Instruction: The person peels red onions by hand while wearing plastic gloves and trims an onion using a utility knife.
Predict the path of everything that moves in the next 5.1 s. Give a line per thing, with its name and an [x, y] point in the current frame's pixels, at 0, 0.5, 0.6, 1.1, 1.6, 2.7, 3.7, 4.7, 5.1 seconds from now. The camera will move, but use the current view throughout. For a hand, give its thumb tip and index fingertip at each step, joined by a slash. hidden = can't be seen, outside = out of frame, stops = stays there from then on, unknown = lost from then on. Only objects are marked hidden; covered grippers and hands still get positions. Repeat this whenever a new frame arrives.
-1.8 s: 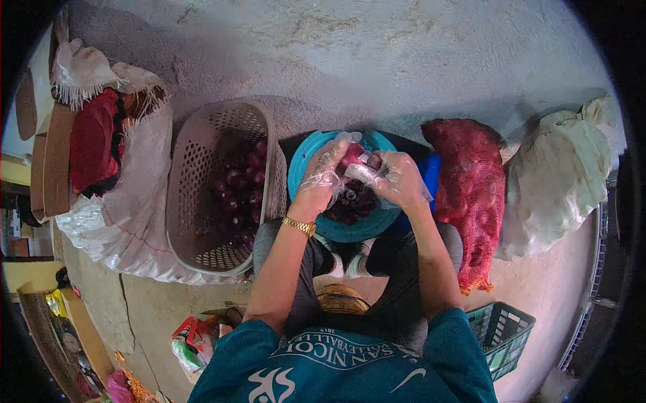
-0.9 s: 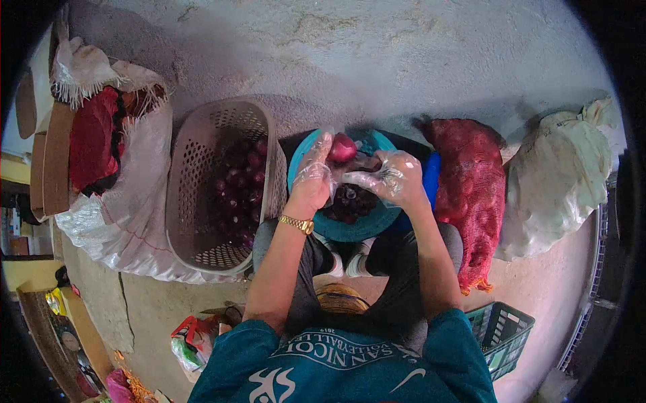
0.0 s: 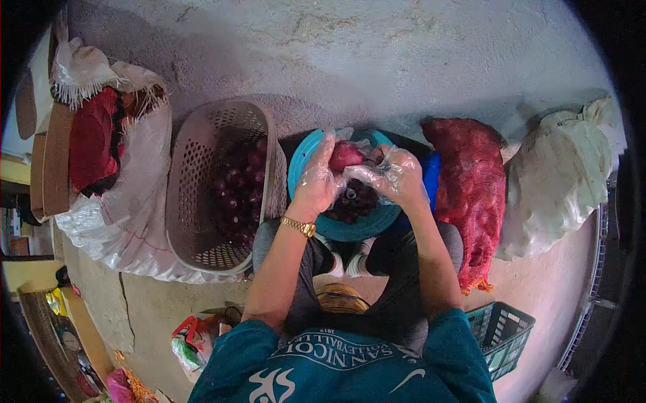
red onion: [345, 156] [348, 158] [348, 158] [347, 159] [342, 158] [347, 164] [349, 163] [316, 145] [333, 154]
utility knife: [371, 155] [368, 155] [368, 155] [366, 162] [365, 169] [366, 160] [364, 164] [386, 163] [369, 154]
left hand: [334, 136]/[348, 133] [337, 141]/[348, 141] [336, 141]/[347, 139] [341, 143]/[351, 140] [331, 140]/[341, 137] [337, 137]/[354, 147] [344, 143]/[352, 152] [289, 132]/[303, 129] [313, 129]/[329, 136]
right hand: [350, 175]/[379, 161] [352, 174]/[376, 161] [352, 174]/[374, 162] [356, 169]/[369, 162] [348, 186]/[363, 173] [353, 184]/[379, 163] [354, 186]/[368, 162] [371, 169]/[389, 162] [351, 177]/[374, 155]

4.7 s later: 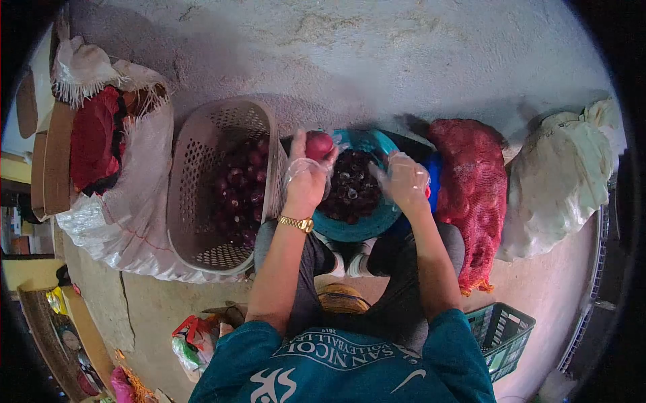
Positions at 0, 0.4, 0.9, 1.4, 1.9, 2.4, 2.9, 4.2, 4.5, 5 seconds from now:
red onion: [318, 145] [335, 154] [348, 162] [347, 162] [348, 162] [349, 161] [325, 153] [334, 156] [337, 156] [342, 157]
utility knife: [389, 163] [372, 155] [368, 159] [366, 161] [365, 164] [364, 168] hidden [352, 155] [356, 159] [364, 151]
left hand: [292, 132]/[305, 129] [315, 129]/[332, 137] [335, 138]/[354, 144] [338, 137]/[355, 145] [332, 132]/[357, 143] [337, 135]/[356, 146] [303, 127]/[323, 136] [313, 135]/[336, 138] [312, 132]/[338, 144] [320, 132]/[341, 136]
right hand: [373, 169]/[391, 162] [353, 178]/[376, 155] [358, 183]/[377, 153] [358, 182]/[375, 156] [352, 183]/[372, 164] [351, 182]/[369, 164] [355, 175]/[373, 163] [346, 174]/[364, 147] [344, 176]/[366, 157] [350, 176]/[377, 150]

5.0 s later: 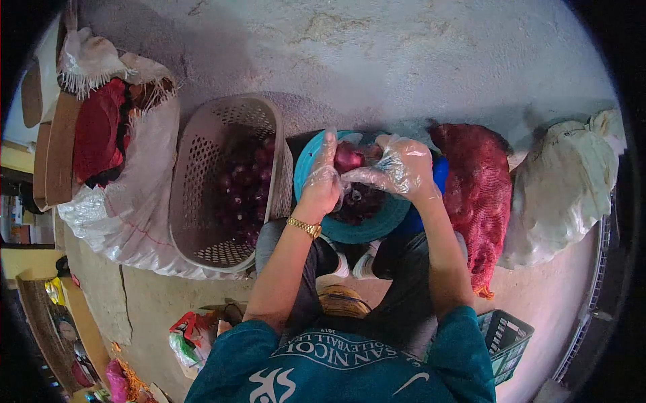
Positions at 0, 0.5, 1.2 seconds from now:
utility knife: [370, 153] [365, 157] [363, 164]
right hand: [356, 177]/[384, 152] [358, 182]/[375, 151] [355, 178]/[373, 168]

